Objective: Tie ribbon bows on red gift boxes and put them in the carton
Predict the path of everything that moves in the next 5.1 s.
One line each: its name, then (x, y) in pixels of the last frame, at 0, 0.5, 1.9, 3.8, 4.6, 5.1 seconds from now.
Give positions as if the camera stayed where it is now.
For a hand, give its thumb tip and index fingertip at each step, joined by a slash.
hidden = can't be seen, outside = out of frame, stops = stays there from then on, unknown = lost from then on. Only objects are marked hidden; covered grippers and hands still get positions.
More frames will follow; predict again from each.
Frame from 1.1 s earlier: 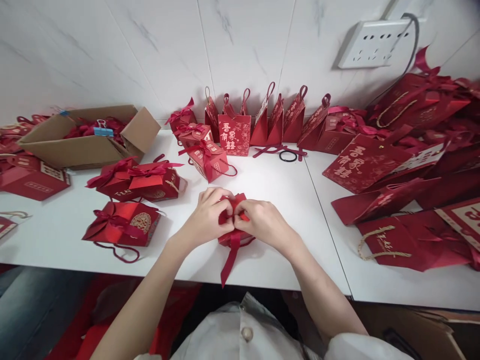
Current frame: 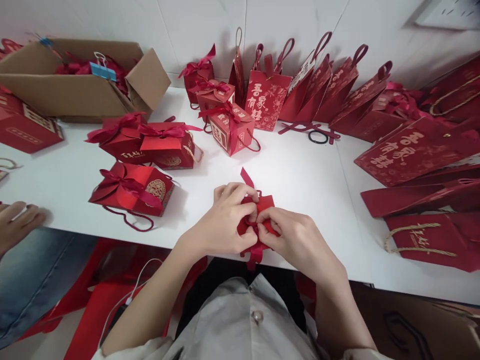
red gift box with cord handles: (257, 224) (253, 234) (252, 229) (259, 220) (259, 231) (271, 217)
red satin ribbon: (255, 236) (249, 239) (250, 235) (255, 204) (279, 218) (301, 209)
left hand: (249, 227)/(248, 230) (245, 226)/(249, 231) (241, 223)/(239, 227) (262, 217)/(260, 221) (256, 196)/(252, 215) unknown
right hand: (263, 226)/(261, 230) (257, 234)/(258, 240) (259, 234)/(253, 236) (333, 218)/(321, 209) (303, 225)/(300, 229) (355, 221)/(328, 207)

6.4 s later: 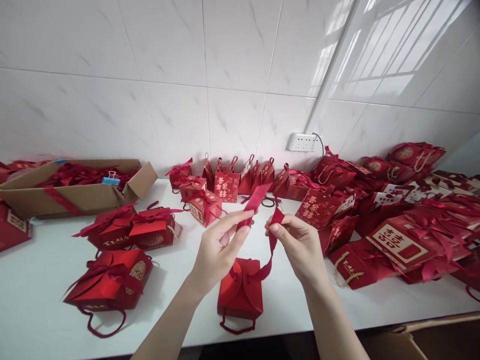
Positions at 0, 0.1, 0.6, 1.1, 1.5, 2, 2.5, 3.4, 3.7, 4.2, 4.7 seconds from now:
red satin ribbon: (259, 232) (261, 232) (256, 230) (253, 215) (250, 224) (241, 240) (250, 274) (244, 268) (245, 277) stops
left hand: (248, 229)/(255, 212) (246, 226)/(255, 216) (236, 238)/(246, 233) (245, 241)/(250, 222) (251, 229)/(254, 232) (244, 233)/(245, 238) (253, 256)/(264, 262) (196, 262)/(194, 262) (185, 270)/(181, 272) (182, 281)/(178, 275) (228, 272)/(217, 286)
right hand: (269, 224)/(270, 230) (268, 223)/(270, 225) (267, 217)/(274, 221) (258, 219)/(265, 222) (256, 222)/(268, 187) (256, 282)/(252, 268) (253, 255)/(254, 251) (308, 288)/(309, 256) (316, 303)/(323, 273) (317, 295)/(314, 283) (260, 277)/(269, 295)

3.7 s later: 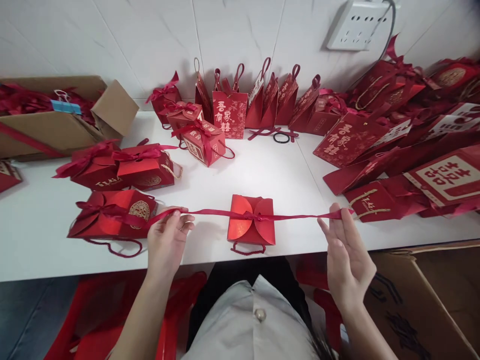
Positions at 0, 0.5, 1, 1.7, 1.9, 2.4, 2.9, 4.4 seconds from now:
left hand: (183, 211)/(181, 212) (186, 219)/(181, 213) (233, 211)/(223, 223) (227, 220)/(211, 229) (225, 219)/(208, 227) (221, 222)/(203, 230) (229, 227)/(216, 238) (240, 213)/(244, 217)
right hand: (332, 239)/(349, 212) (329, 229)/(323, 218) (271, 215)/(278, 230) (278, 216)/(284, 230) (282, 216)/(293, 232) (282, 214)/(292, 227) (279, 223)/(280, 233) (251, 212)/(247, 215)

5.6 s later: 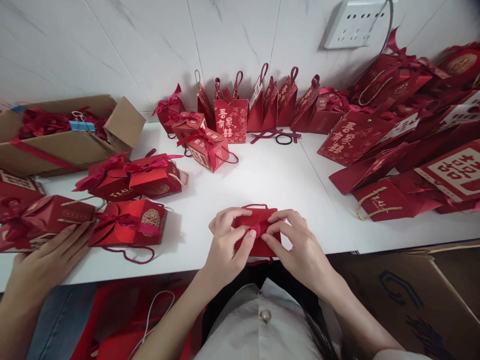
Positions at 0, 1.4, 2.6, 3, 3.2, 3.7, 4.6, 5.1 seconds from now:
red gift box with cord handles: (257, 233) (254, 237) (258, 237) (260, 235) (258, 235) (262, 237) (273, 238) (274, 237)
red satin ribbon: (257, 230) (251, 234) (250, 238) (258, 232) (258, 231) (261, 234) (279, 235) (277, 232)
left hand: (250, 230)/(256, 238) (229, 237)/(230, 252) (241, 244)/(238, 257) (242, 242)/(239, 254) (242, 238)/(235, 254) (240, 242)/(233, 254) (265, 235)/(272, 237) (265, 235)/(276, 233)
right hand: (267, 233)/(267, 238) (275, 229)/(289, 247) (240, 214)/(242, 220) (264, 203)/(271, 208) (278, 236)/(297, 253) (284, 225)/(296, 241) (287, 216)/(285, 213) (275, 197)/(275, 190)

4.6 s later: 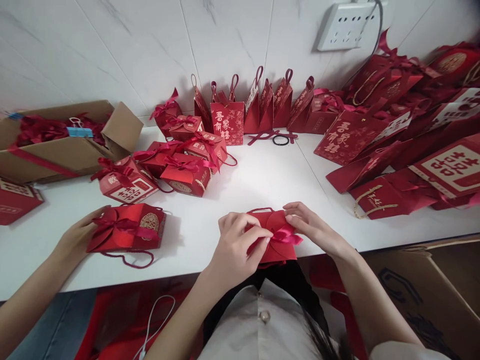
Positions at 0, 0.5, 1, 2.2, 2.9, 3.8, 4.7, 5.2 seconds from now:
red satin ribbon: (277, 235) (275, 232) (267, 233) (249, 232) (265, 232) (269, 235) (262, 237) (260, 232)
left hand: (263, 236)/(270, 237) (263, 236)/(274, 233) (237, 231)/(235, 230) (248, 238)/(237, 249) (251, 241)/(239, 253) (249, 236)/(240, 248) (257, 233)/(255, 239) (255, 233)/(253, 241)
right hand: (284, 216)/(283, 213) (272, 197)/(272, 190) (299, 221)/(307, 244) (252, 228)/(255, 230) (255, 198)/(255, 203) (292, 224)/(299, 238) (253, 226)/(254, 232) (252, 221)/(256, 228)

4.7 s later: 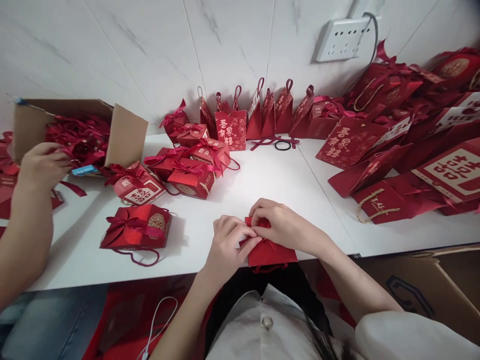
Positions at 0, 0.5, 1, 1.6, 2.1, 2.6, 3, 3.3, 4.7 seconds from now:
red gift box with cord handles: (271, 245) (270, 244) (271, 244) (272, 241) (272, 240) (269, 241) (267, 241) (268, 241) (247, 218)
red satin ribbon: (262, 237) (259, 233) (267, 233) (275, 233) (269, 230) (267, 232) (266, 234) (266, 236) (247, 214)
left hand: (257, 233)/(254, 239) (255, 233)/(253, 241) (257, 236)/(271, 234) (255, 236)/(272, 230) (254, 234)/(269, 223) (250, 233)/(257, 213) (241, 238)/(231, 256) (246, 241)/(237, 256) (229, 218)/(229, 214)
right hand: (253, 227)/(254, 233) (252, 222)/(256, 229) (257, 206)/(261, 215) (276, 207)/(284, 214) (286, 212)/(293, 227) (284, 222)/(296, 239) (282, 221)/(294, 239) (285, 220)/(295, 237) (269, 215)/(267, 204)

